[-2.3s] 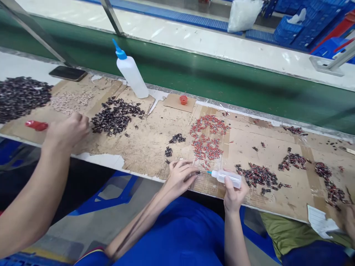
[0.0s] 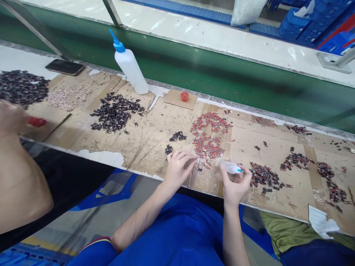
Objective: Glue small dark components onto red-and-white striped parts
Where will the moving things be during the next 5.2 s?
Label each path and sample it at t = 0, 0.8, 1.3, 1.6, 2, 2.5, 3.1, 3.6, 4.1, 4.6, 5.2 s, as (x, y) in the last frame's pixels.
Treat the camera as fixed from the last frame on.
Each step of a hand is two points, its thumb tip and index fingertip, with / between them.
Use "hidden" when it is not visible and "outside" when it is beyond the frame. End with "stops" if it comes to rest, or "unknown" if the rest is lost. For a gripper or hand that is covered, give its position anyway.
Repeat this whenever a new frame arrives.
small glue bottle with blue nozzle: (231, 168) (224, 165) (224, 165) (224, 165) (224, 165) (224, 165) (224, 165) (235, 176) (228, 174) stops
small dark component: (200, 169) (203, 172) (204, 173) (204, 175) (205, 177) (209, 180) hidden hidden hidden hidden hidden
red-and-white striped part: (199, 158) (206, 171) (205, 173) (205, 175) (206, 176) (210, 179) hidden hidden hidden hidden hidden
small dark component: hidden hidden hidden hidden hidden hidden (169, 159) (203, 173) stops
left hand: (196, 161)/(197, 161) (200, 172)/(204, 170) (200, 172)/(203, 172) (202, 175)/(206, 175) (202, 177)/(206, 176) (207, 181)/(209, 178) (164, 159)/(170, 160) (200, 173)/(203, 171) (200, 172)/(203, 164) stops
right hand: (221, 166)/(236, 167) (207, 174)/(207, 173) (207, 175)/(205, 176) (206, 176)/(205, 178) (206, 178)/(205, 178) (210, 183)/(209, 179) (223, 172)/(232, 162) (228, 179)/(236, 175) (226, 170)/(228, 170) (225, 171)/(222, 175) (226, 171)/(224, 174)

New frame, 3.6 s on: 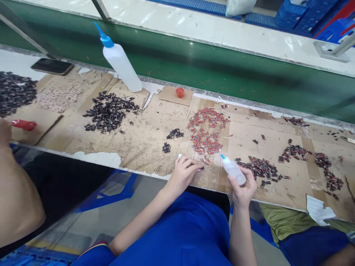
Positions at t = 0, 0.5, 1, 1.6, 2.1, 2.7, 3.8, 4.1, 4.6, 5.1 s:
small glue bottle with blue nozzle: (234, 171) (227, 168) (225, 169) (226, 169) (227, 170) (228, 159) stops
small dark component: (202, 168) (203, 167) (203, 167) (203, 167) (203, 167) (202, 167) (203, 167) (204, 170) (204, 172) (206, 177)
red-and-white striped part: hidden hidden hidden hidden hidden (204, 158) (212, 169) (207, 168) (205, 171) (207, 176)
left hand: (199, 169)/(202, 167) (199, 168)/(202, 160) (200, 169)/(202, 159) (200, 168)/(201, 161) (200, 168)/(202, 164) (201, 160)/(203, 160) (200, 167)/(204, 167) (202, 169)/(205, 170) (201, 170)/(204, 171) (203, 178)/(206, 177)
right hand: (227, 173)/(235, 170) (224, 165)/(227, 165) (224, 166)/(222, 170) (225, 165)/(223, 169) (226, 166)/(224, 169) (220, 161)/(237, 160) (213, 172)/(210, 170) (208, 171)/(206, 171) (206, 174)/(204, 173) (208, 179)/(207, 176)

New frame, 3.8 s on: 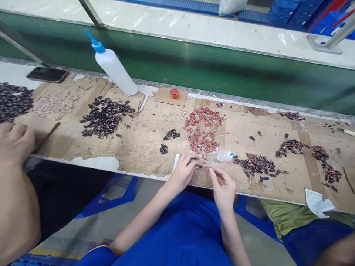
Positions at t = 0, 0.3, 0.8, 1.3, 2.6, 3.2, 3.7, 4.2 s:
small glue bottle with blue nozzle: (225, 157) (225, 157) (225, 157) (225, 157) (242, 168) (222, 170) (220, 169) (219, 169)
small dark component: (200, 166) (202, 168) (201, 171) (204, 176) hidden hidden hidden hidden
red-and-white striped part: (209, 167) (205, 167) (202, 170) (205, 175) hidden hidden hidden hidden
left hand: (197, 166)/(202, 166) (199, 168)/(203, 169) (199, 169)/(202, 170) (201, 176)/(203, 175) (191, 163)/(197, 163) (195, 168)/(199, 165) stops
right hand: (210, 170)/(208, 168) (205, 169)/(204, 169) (204, 173)/(201, 172) (206, 177)/(205, 174) (235, 168)/(242, 164) (218, 167)/(217, 169) (216, 165)/(215, 167) (215, 165)/(214, 169)

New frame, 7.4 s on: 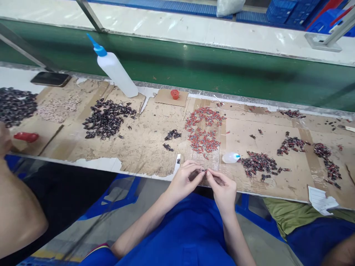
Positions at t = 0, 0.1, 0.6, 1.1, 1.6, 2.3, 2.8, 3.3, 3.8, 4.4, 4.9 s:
small glue bottle with blue nozzle: (231, 158) (231, 158) (231, 158) (231, 158) (230, 157) (243, 170) (227, 168) (225, 167) (225, 167) (236, 160) (230, 156)
small dark component: hidden hidden hidden hidden (180, 157) (205, 166) stops
left hand: (203, 173)/(206, 172) (203, 173)/(206, 173) (200, 175)/(203, 175) (207, 175)/(209, 163) (179, 160)/(183, 159) (204, 170)/(205, 165) (202, 166)/(204, 162) (202, 167)/(204, 163) (202, 167)/(204, 163) (202, 165)/(203, 162) (198, 151)/(201, 152)
right hand: (207, 173)/(205, 171) (206, 173)/(204, 171) (205, 175)/(204, 169) (228, 174)/(228, 171) (222, 159)/(228, 153) (242, 168)/(238, 165) (223, 162)/(221, 166) (222, 161)/(220, 168) (221, 161)/(220, 169) (229, 161)/(240, 160) (227, 166)/(244, 165)

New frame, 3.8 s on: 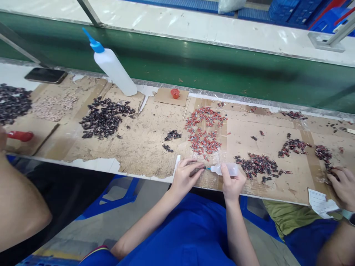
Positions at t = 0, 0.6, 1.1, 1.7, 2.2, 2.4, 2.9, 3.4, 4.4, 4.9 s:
small glue bottle with blue nozzle: (225, 170) (237, 162) (231, 159) stops
small dark component: (204, 168) (204, 168) (204, 168) (204, 168) (204, 168) (206, 169) (209, 170) (205, 170) (226, 173) hidden
red-and-white striped part: hidden hidden hidden (204, 154) (211, 167) (212, 167) (210, 169) (207, 170) (227, 173) hidden
left hand: (202, 168)/(205, 165) (202, 167)/(204, 164) (198, 153)/(202, 153) (188, 161)/(193, 161) (201, 170)/(204, 168) (203, 170)/(207, 168) (207, 174)/(211, 171) (203, 172)/(207, 170) (201, 170)/(201, 159) (165, 148)/(168, 146)
right hand: (222, 163)/(220, 171) (230, 163)/(241, 162) (228, 169)/(245, 168) (209, 161)/(201, 156) (213, 169)/(208, 166) (215, 168)/(214, 166) (213, 169)/(216, 168) (209, 170)/(212, 171) (231, 174)/(229, 172) (227, 166)/(249, 152)

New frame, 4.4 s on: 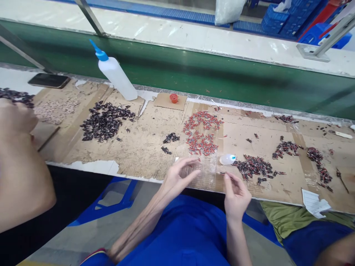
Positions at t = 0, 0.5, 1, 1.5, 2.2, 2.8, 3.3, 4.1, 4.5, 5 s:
small glue bottle with blue nozzle: (227, 160) (227, 160) (239, 164) (234, 172) (233, 172) (222, 172) (220, 171) (223, 171) (225, 161) (221, 165)
left hand: (198, 171)/(198, 160) (163, 150)/(166, 148) (177, 156)/(182, 156) (199, 170)/(199, 168) (198, 169)/(200, 172) (196, 169)/(199, 167) (197, 169)/(198, 167) (197, 169)/(198, 167) (195, 163)/(198, 162) (199, 158)/(205, 160)
right hand: (226, 174)/(225, 173) (223, 167)/(243, 153) (228, 167)/(239, 166) (233, 170)/(231, 169) (233, 170)/(231, 168) (220, 169)/(220, 173) (217, 167)/(217, 172) (222, 167)/(222, 170) (217, 165)/(230, 166) (219, 179)/(229, 177)

